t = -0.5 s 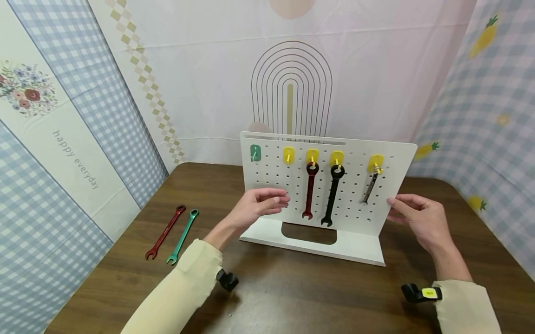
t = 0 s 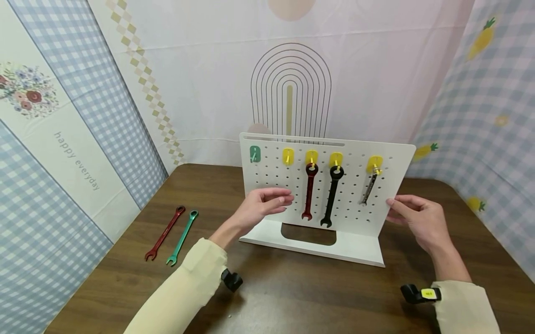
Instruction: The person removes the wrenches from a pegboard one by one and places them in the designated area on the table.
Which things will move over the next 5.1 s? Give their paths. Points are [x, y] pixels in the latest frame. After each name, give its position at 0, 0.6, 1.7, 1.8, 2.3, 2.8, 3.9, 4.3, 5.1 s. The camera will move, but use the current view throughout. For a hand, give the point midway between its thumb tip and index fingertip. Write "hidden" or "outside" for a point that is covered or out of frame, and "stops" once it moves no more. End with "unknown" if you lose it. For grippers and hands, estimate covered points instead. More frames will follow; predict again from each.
left hand: [290, 196] [298, 194] [307, 191] [307, 191] [309, 191] stops

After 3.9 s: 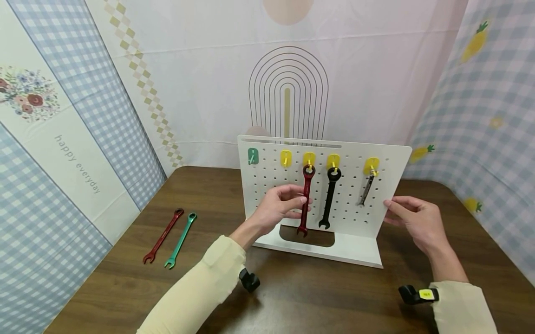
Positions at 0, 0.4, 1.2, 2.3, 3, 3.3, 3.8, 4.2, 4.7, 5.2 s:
red combination wrench: [305, 199] [304, 202] [304, 203] [304, 202] [299, 208] [296, 211] [292, 215] [289, 218] [287, 220] [285, 221]
left hand: [309, 196] [308, 196] [308, 196] [308, 195] [303, 202] [300, 205] [297, 210] [295, 212] [293, 214] [290, 214]

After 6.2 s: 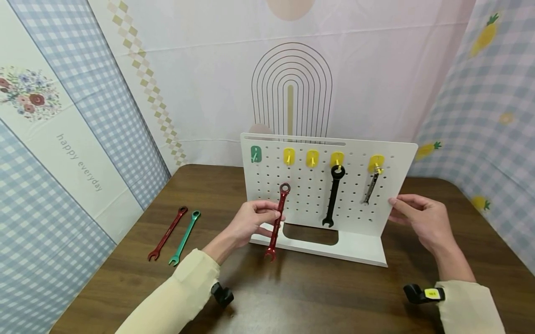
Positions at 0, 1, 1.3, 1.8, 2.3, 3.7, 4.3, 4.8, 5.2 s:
red combination wrench: [278, 222] [268, 222] [267, 222] [261, 222] [254, 224] [244, 228] [239, 229] [235, 231] [231, 233]
left hand: [283, 213] [273, 214] [271, 214] [265, 215] [259, 217] [248, 220] [244, 221] [240, 223] [236, 224]

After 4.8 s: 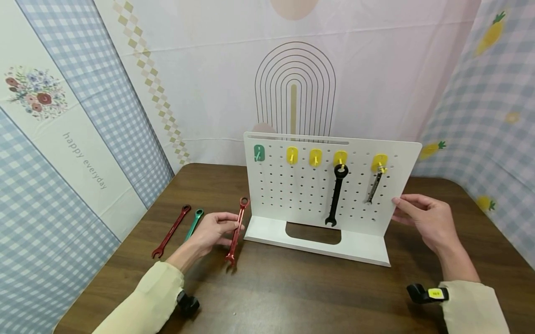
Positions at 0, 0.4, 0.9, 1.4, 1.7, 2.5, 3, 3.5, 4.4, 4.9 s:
red combination wrench: [237, 230] [233, 232] [225, 235] [218, 237] [216, 237] [210, 237] [207, 237] [206, 237] [203, 238] [201, 237]
left hand: [243, 222] [238, 224] [230, 225] [223, 226] [222, 226] [216, 226] [212, 227] [211, 227] [209, 229] [205, 228]

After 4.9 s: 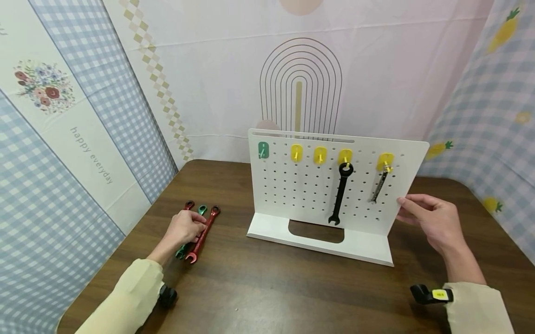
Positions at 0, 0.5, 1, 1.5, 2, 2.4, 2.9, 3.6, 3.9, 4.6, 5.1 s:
left hand: [208, 225] [203, 215] [231, 204] [276, 200] [302, 196] [320, 197] [330, 195] [338, 194] [341, 193] [341, 195] [341, 197]

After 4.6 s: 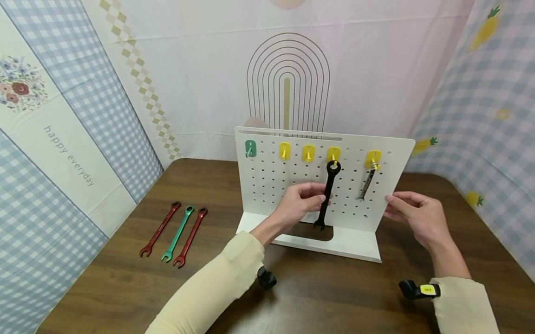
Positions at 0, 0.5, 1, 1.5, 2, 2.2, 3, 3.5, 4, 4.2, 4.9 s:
black combination wrench: [327, 195] [326, 199] [325, 202] [326, 202] [326, 204] [326, 205] [327, 202] [326, 202] [325, 206] [323, 208] [319, 214]
left hand: [330, 193] [330, 196] [331, 198] [331, 198] [331, 198] [331, 199] [332, 196] [331, 196] [330, 200] [329, 202] [325, 207]

